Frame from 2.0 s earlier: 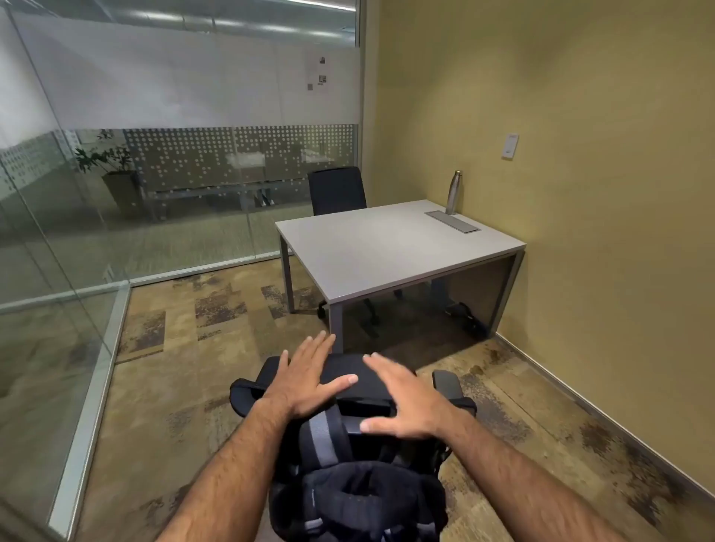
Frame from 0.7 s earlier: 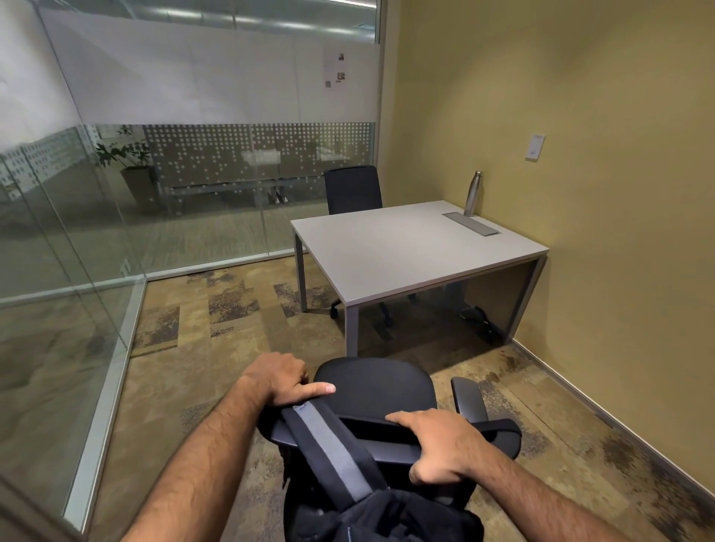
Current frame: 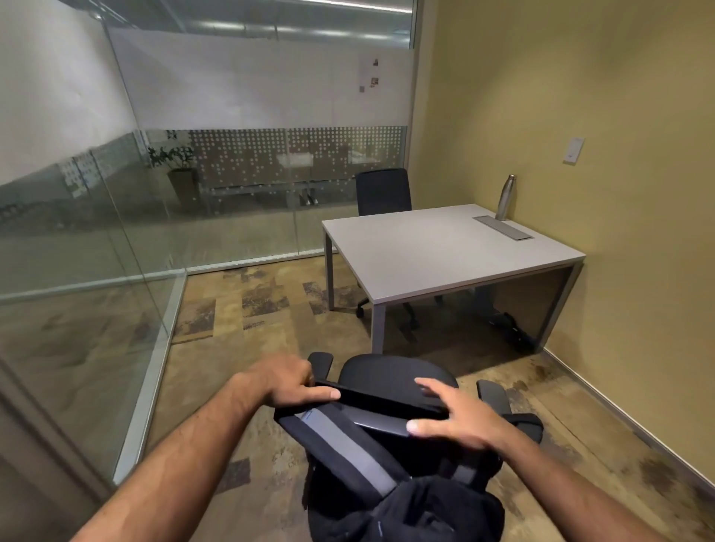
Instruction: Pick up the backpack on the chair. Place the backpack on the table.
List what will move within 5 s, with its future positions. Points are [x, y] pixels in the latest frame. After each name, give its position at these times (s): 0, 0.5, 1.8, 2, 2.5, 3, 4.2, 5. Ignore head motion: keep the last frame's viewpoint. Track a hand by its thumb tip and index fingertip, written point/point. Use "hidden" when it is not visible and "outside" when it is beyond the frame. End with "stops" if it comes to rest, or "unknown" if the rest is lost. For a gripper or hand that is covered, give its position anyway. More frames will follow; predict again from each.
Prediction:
black backpack with gray stripes: [419, 512] [469, 537] outside outside outside outside outside outside
left hand: [343, 396]/[291, 392] [396, 455]/[337, 423] outside/[672, 417] outside outside outside outside outside
right hand: [406, 427]/[418, 383] [459, 420]/[499, 423] [675, 388]/outside outside outside outside outside outside

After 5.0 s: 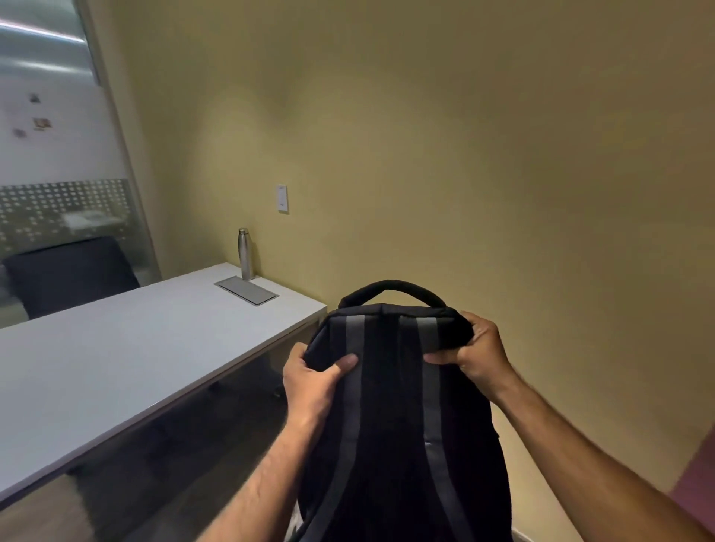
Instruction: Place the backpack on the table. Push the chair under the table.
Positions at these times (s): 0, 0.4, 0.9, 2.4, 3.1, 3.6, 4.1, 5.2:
black backpack with gray stripes: [402, 436] [343, 324] [316, 259] [273, 239] [270, 231] [190, 299] stops
left hand: [354, 358]/[326, 349] [314, 283]/[293, 281] [289, 229]/[273, 227] [265, 216]/[257, 214] [265, 218]/[255, 213] [261, 225]/[240, 216] [233, 268]/[195, 259] unknown
right hand: [426, 364]/[435, 331] [365, 287]/[368, 262] [328, 234]/[331, 217] [279, 223]/[283, 216] [276, 219]/[290, 206] [268, 221]/[276, 204] [241, 265]/[236, 242] outside

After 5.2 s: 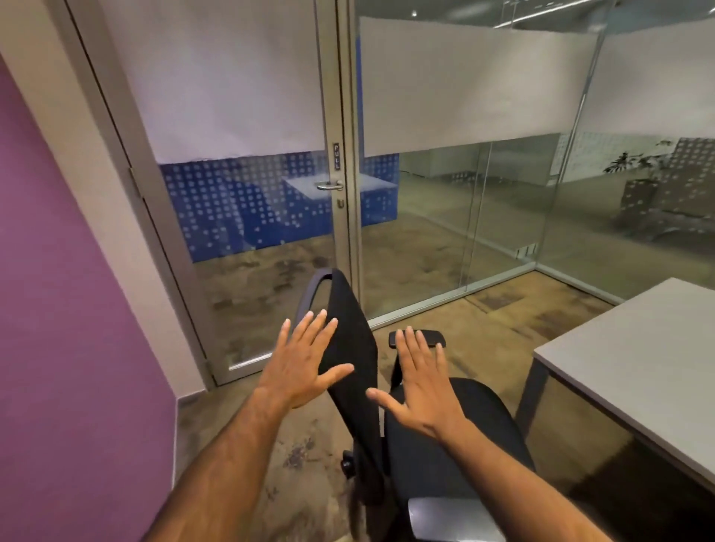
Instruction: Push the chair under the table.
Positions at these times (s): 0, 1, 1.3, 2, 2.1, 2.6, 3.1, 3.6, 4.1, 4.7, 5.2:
black office chair: [413, 430] [413, 430] [330, 329] [312, 331] [311, 332] [310, 340] [324, 362] [369, 402] [461, 499] outside outside
left hand: [351, 364]/[334, 318] [328, 285]/[350, 273] [321, 290]/[352, 286] [304, 308]/[345, 301] [303, 313]/[343, 302] [303, 318]/[342, 308] [327, 334]/[374, 324] [369, 367]/[429, 360] [453, 459]/[512, 420] outside/[687, 518] outside
right hand: [372, 388]/[400, 331] [298, 292]/[348, 291] [301, 291]/[356, 295] [304, 318]/[362, 340] [303, 322]/[360, 346] [298, 329]/[346, 360] [316, 347]/[359, 379] [361, 383]/[427, 432] [451, 486]/outside outside outside

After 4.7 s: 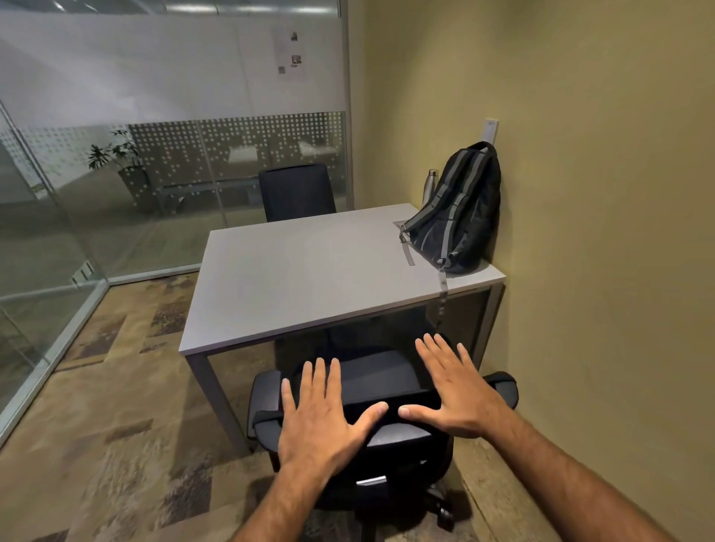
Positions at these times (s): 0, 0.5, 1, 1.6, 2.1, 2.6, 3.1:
black office chair: [374, 419] [400, 386] [410, 361] [386, 313] [378, 294] [380, 286] [383, 283]
left hand: [382, 399]/[331, 354] [414, 365]/[356, 330] [411, 334]/[355, 308] [389, 281]/[347, 266] [376, 262]/[339, 249] [378, 256]/[342, 243] [376, 252]/[347, 238]
right hand: [400, 406]/[418, 336] [426, 362]/[437, 308] [423, 328]/[432, 282] [397, 281]/[409, 246] [386, 261]/[395, 234] [387, 254]/[394, 229] [389, 247]/[394, 223]

